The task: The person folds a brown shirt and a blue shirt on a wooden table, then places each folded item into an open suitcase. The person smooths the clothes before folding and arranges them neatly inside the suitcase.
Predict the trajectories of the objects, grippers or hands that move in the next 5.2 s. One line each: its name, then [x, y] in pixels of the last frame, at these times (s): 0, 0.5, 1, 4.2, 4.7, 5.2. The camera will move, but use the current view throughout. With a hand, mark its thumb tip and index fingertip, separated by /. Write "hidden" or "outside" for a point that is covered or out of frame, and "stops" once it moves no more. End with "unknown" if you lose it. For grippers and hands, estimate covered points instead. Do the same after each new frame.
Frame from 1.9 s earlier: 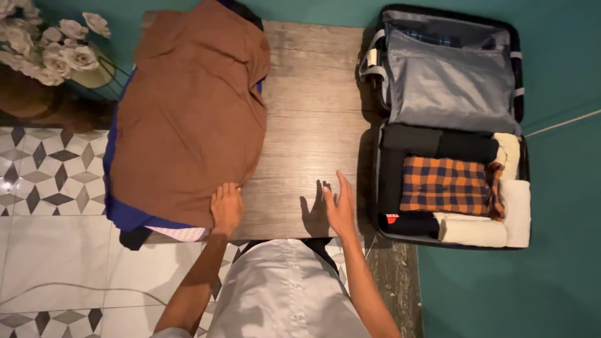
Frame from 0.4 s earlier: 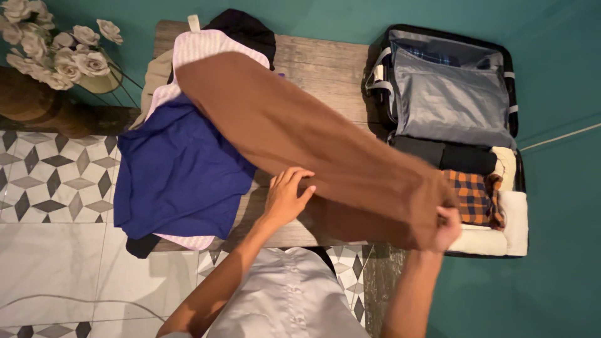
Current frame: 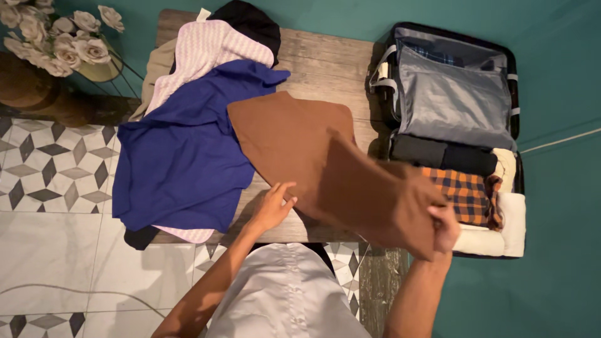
brown shirt: [329, 169] [300, 159] [297, 148] [378, 68] [317, 94] [291, 108]
left hand: [295, 200]/[293, 184] [363, 237]/[374, 193] [335, 192]/[339, 178] unknown
right hand: [435, 207]/[419, 188] [343, 215]/[337, 210] [332, 203]/[332, 182] outside [563, 7]/[553, 13] [448, 26]/[446, 29]

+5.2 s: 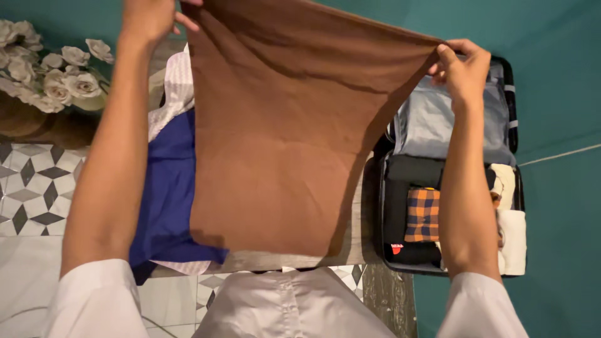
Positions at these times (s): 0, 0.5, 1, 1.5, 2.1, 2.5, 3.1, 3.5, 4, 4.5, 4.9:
brown shirt: [286, 127] [279, 158] [279, 168] [276, 175] [275, 176] [273, 177] [273, 178] [275, 173] [298, 186] [308, 122] [287, 160]
left hand: outside [194, 128]/[193, 131] [212, 201]/[205, 192] [201, 209]/[199, 214] [210, 214]/[208, 220] [204, 214]/[202, 215] [196, 211]/[196, 215] [190, 194]/[186, 197] [162, 150]/[155, 144] [178, 94]/[173, 81] [210, 193]/[204, 186]
right hand: [441, 46]/[439, 48] [392, 145]/[383, 147] [355, 203]/[357, 199] [345, 220]/[342, 222] [340, 223]/[340, 224] [341, 224]/[340, 225] [342, 226]/[340, 228] [362, 211]/[360, 207] [434, 186]/[433, 177] [444, 151]/[445, 142] [360, 212]/[366, 205]

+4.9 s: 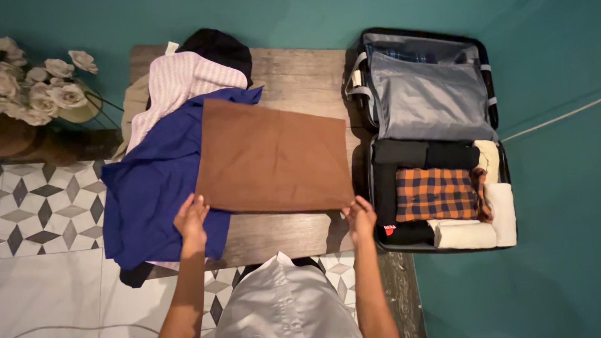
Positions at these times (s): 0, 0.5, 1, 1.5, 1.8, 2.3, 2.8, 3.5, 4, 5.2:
brown shirt: [275, 158] [275, 164] [281, 157] [293, 152] [293, 154] [291, 152] [290, 152] [283, 162] [307, 169] [352, 150]
left hand: [201, 197]/[194, 191] [204, 203]/[201, 206] [240, 163]/[236, 157] [298, 165]/[295, 154] [302, 165]/[299, 154] [307, 173]/[305, 157] [303, 169]/[297, 159] [295, 185]/[295, 165] [265, 184]/[240, 156] [306, 191]/[308, 179]
right hand: [353, 202]/[358, 195] [346, 209]/[345, 210] [341, 167]/[343, 162] [303, 160]/[304, 153] [307, 161]/[307, 154] [314, 164]/[312, 159] [308, 166]/[308, 160] [311, 180]/[309, 171] [359, 161]/[352, 157] [411, 131]/[408, 124]

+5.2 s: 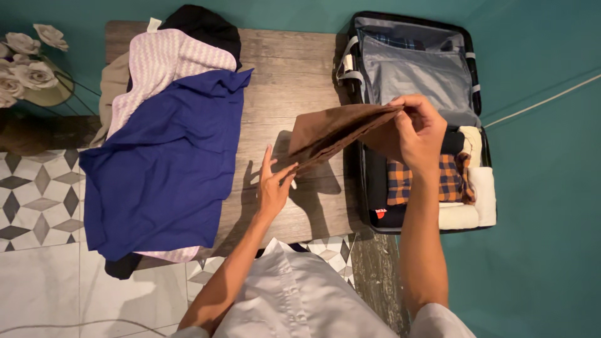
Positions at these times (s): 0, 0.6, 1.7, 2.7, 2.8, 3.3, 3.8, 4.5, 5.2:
brown shirt: [340, 131] [348, 139] [300, 139] [284, 176] [284, 176] [286, 167] [283, 157] [291, 161] [300, 173]
left hand: [293, 175]/[295, 163] [283, 167]/[285, 161] [224, 127]/[225, 119] [234, 207]/[223, 200] [235, 204]/[228, 199] [247, 177]/[235, 168] [291, 163]/[283, 151] [284, 171]/[282, 147] [263, 178]/[262, 169]
right hand: [399, 111]/[395, 103] [421, 111]/[420, 103] [377, 121]/[374, 116] [328, 205]/[330, 205] [328, 205]/[331, 205] [335, 177]/[338, 168] [298, 161]/[299, 151] [301, 164]/[306, 153] [340, 170]/[337, 164]

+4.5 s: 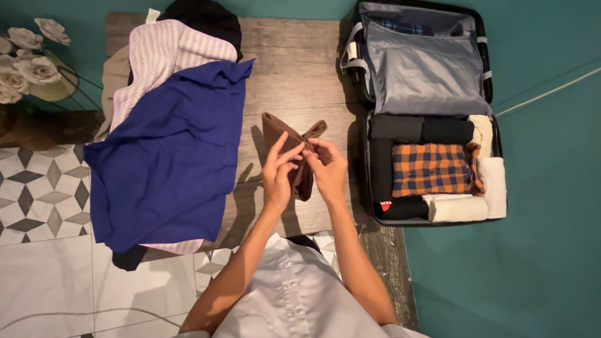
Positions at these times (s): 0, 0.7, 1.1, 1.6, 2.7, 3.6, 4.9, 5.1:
brown shirt: [295, 148] [304, 161] [318, 168] [327, 196] [313, 175] [276, 185] [278, 190] [278, 190]
left hand: [288, 159]/[285, 134] [267, 166]/[266, 158] [275, 181]/[271, 174] [294, 198]/[292, 192] [275, 175]/[275, 152] [250, 216]/[253, 208] [240, 170]/[237, 174] [239, 169]/[237, 174]
right hand: [305, 151]/[310, 140] [345, 157]/[342, 152] [376, 165]/[365, 166] [377, 185]/[368, 190] [354, 169]/[351, 152] [315, 205]/[310, 196] [309, 170]/[308, 176] [308, 171]/[307, 177]

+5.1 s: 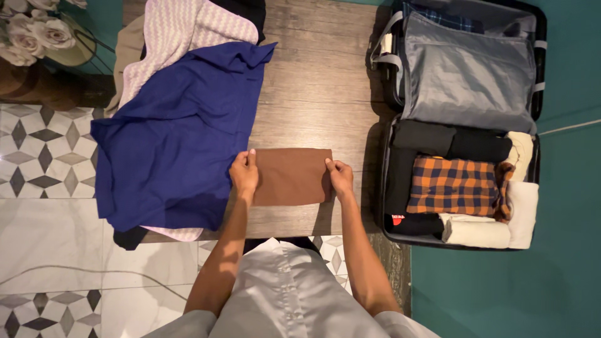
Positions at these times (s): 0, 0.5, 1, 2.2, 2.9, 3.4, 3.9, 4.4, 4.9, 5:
brown shirt: [292, 177] [288, 173] [287, 173] [289, 172] [287, 173] [296, 175] [303, 174] [313, 169] [312, 178] [311, 178]
left hand: [253, 150]/[250, 154] [250, 155]/[249, 157] [260, 168]/[244, 161] [286, 175]/[282, 150] [274, 185]/[248, 161] [263, 170]/[251, 174] [274, 171]/[265, 157] [289, 156]/[295, 146] [295, 159]/[288, 155] [296, 158]/[288, 155]
right hand: [327, 160]/[325, 166] [321, 184]/[324, 179] [314, 195]/[323, 179] [295, 176]/[307, 156] [309, 165]/[317, 143] [280, 212]/[290, 182] [289, 216]/[302, 183] [312, 192]/[311, 185] [336, 186]/[331, 189] [336, 187]/[334, 187]

